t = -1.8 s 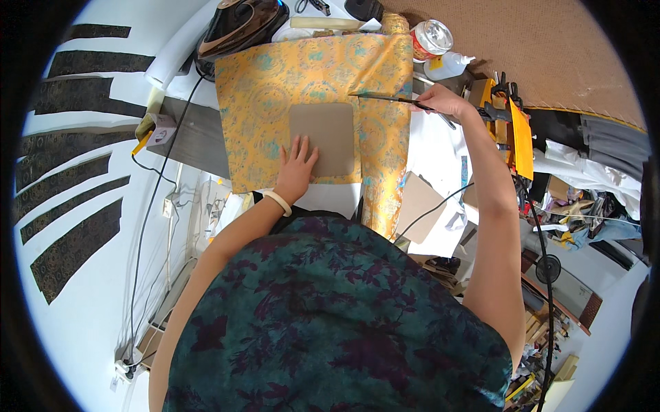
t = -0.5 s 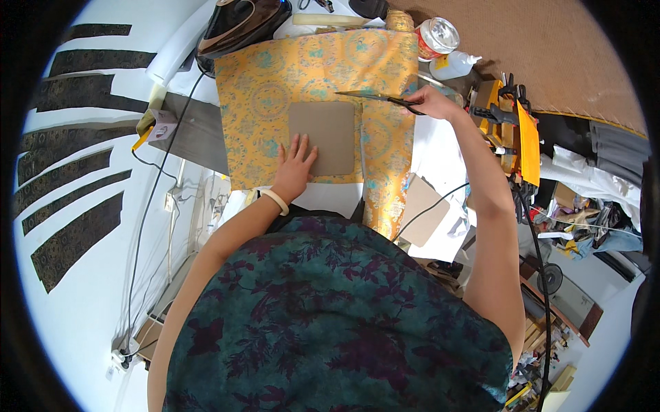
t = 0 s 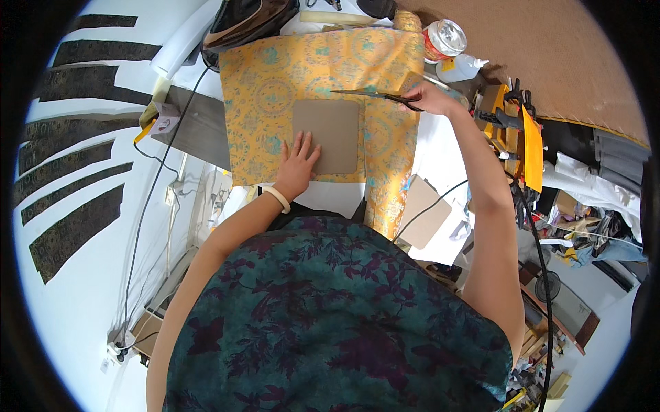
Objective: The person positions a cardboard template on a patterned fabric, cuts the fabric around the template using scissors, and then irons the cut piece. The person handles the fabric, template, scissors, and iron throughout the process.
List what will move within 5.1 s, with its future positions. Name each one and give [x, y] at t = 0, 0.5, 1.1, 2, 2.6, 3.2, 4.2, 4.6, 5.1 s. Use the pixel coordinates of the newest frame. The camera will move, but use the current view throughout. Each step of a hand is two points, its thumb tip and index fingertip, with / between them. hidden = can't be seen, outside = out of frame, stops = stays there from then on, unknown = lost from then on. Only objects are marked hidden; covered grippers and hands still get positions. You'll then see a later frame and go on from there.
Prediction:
black tailor scissors: [386, 96] [376, 94] [348, 94] [355, 122] [316, 223] [296, 219] [288, 204] stops
roll of yellow brocade fabric: [395, 124] [395, 124] [395, 124] [395, 124] [389, 171] [389, 184] stops
right hand: [400, 110]/[399, 103] [391, 108]/[390, 102] [363, 106]/[366, 103] [367, 148]/[374, 144] [320, 248]/[320, 246] [294, 241]/[294, 237] [287, 226]/[284, 223] stops

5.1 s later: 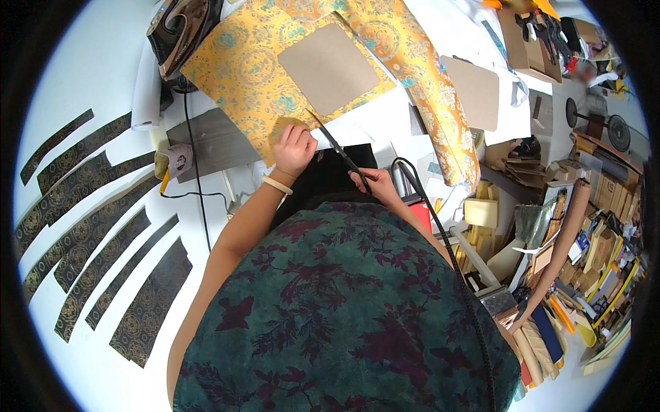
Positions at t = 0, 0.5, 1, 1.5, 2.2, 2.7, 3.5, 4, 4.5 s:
black tailor scissors: [340, 151] [339, 151] [341, 151] [335, 140] [324, 124] [315, 115] [314, 108] [324, 110] [309, 107]
roll of yellow brocade fabric: [416, 64] [416, 66] [415, 65] [413, 59] [403, 53] [400, 48] [399, 41] stops
left hand: [308, 136]/[309, 135] [310, 138]/[311, 135] [315, 138]/[313, 132] [316, 137]/[316, 130] [320, 139]/[318, 135] [321, 142]/[319, 140] [284, 131]/[262, 124] [257, 115]/[253, 119] [255, 119]/[239, 121]
right hand: [351, 176]/[348, 174] [352, 175]/[347, 174] [351, 174]/[347, 172] [345, 161]/[342, 162] [331, 140]/[332, 147] [321, 127]/[325, 137] [324, 118]/[328, 128] [337, 120]/[336, 128] [321, 118]/[326, 128]

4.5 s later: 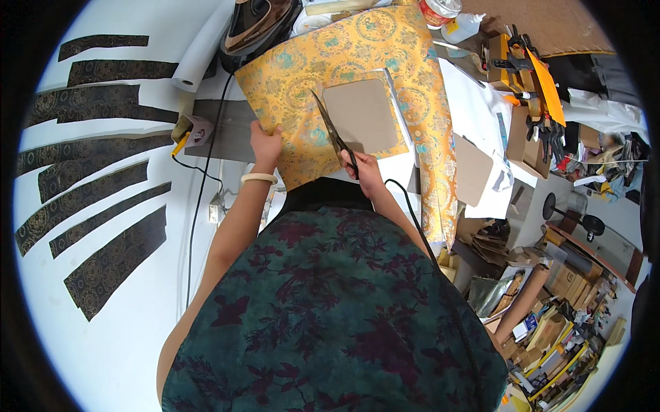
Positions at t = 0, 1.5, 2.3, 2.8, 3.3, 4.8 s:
black tailor scissors: [336, 137] [335, 133] [334, 131] [379, 141] [380, 120] [492, 154]
cardboard template: [361, 115] [361, 115] [361, 115] [361, 115] [361, 115] [414, 108]
small yellow brocade piece: hidden hidden [367, 116] [367, 116] [365, 115] [435, 115]
left hand: [280, 127]/[265, 122] [290, 130]/[275, 120] [290, 130]/[273, 119] [278, 119]/[263, 106] [340, 123]/[331, 119] [391, 101]/[372, 66]
right hand: [343, 151]/[342, 161] [341, 146]/[340, 154] [339, 146]/[340, 154] [372, 158]/[376, 152] [376, 148]/[388, 138] [480, 177]/[490, 171]

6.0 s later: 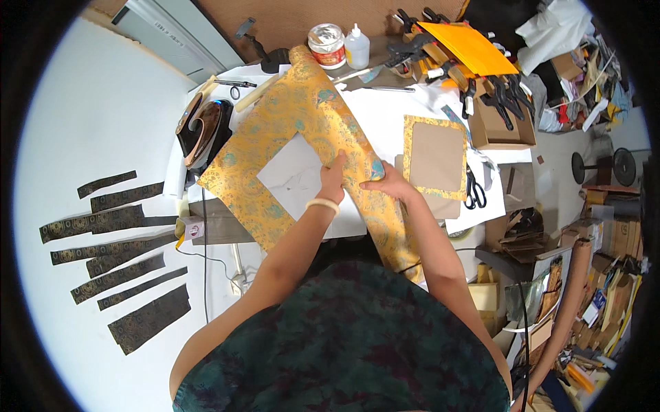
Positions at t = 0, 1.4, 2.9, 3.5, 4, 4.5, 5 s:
roll of yellow brocade fabric: [353, 154] [326, 125] [553, 311] [558, 307] stops
left hand: [341, 152]/[341, 152] [321, 83]/[321, 61] [448, 241]/[451, 236] [440, 253]/[442, 249] [383, 253]/[385, 250] [345, 260]/[344, 258] [351, 256]/[348, 257]
right hand: [362, 187]/[373, 165] [371, 245]/[382, 166] [563, 310]/[551, 321] [424, 306]/[426, 302] [425, 255]/[427, 256] [409, 251]/[408, 249] [414, 244]/[413, 247]

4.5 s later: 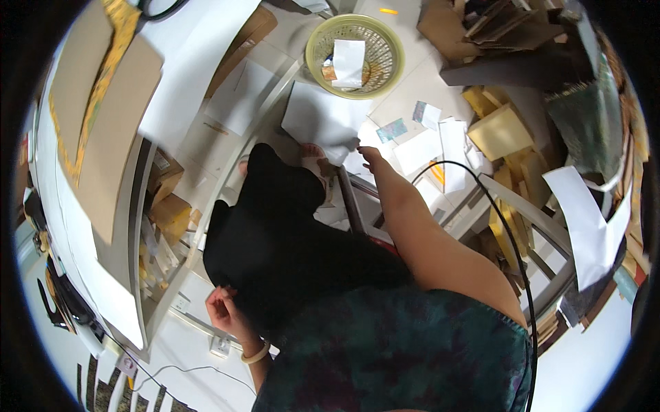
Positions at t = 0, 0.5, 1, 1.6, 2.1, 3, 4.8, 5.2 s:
large orange brocade square: [323, 121] [323, 120] [420, 137] [63, 249] [79, 240] stops
left hand: [223, 291]/[222, 288] [228, 277]/[228, 279] [229, 265]/[230, 265] [278, 305]/[278, 302] [293, 280]/[298, 274] [246, 279]/[257, 275] unknown
right hand: [356, 150]/[354, 147] [354, 136]/[360, 139] [421, 94]/[418, 89] [94, 248]/[95, 238] [139, 324]/[126, 309] [335, 185]/[339, 184] unknown

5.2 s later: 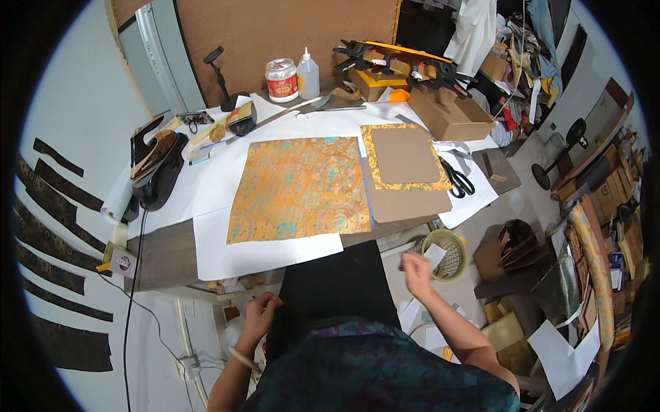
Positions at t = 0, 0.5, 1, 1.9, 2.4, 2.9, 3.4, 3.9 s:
cardboard template: [404, 156] [404, 156] [404, 156] [412, 153] [404, 154] [402, 159] [390, 159] [384, 156]
small yellow brocade piece: [404, 158] [404, 158] [404, 158] [413, 155] [405, 156] [401, 159] [385, 157] [385, 157]
large orange brocade square: [302, 188] [302, 188] [302, 188] [302, 188] [293, 178] [290, 158] [284, 178] [278, 201]
plain cardboard sheet: [407, 202] [407, 202] [407, 202] [407, 202] [413, 204] [411, 205] [389, 201] [389, 201]
left hand: [276, 301]/[279, 300] [291, 221]/[290, 221] [274, 264]/[275, 262] [314, 246]/[308, 230] [313, 214]/[307, 191] [318, 183]/[308, 165] [317, 211]/[304, 188] [298, 232]/[278, 207]
right hand: [405, 257]/[401, 266] [386, 221]/[381, 220] [376, 236]/[371, 234] [441, 165]/[457, 161] [424, 157]/[441, 154] [428, 152]/[437, 148] [394, 148]/[403, 140] [374, 153]/[380, 146]

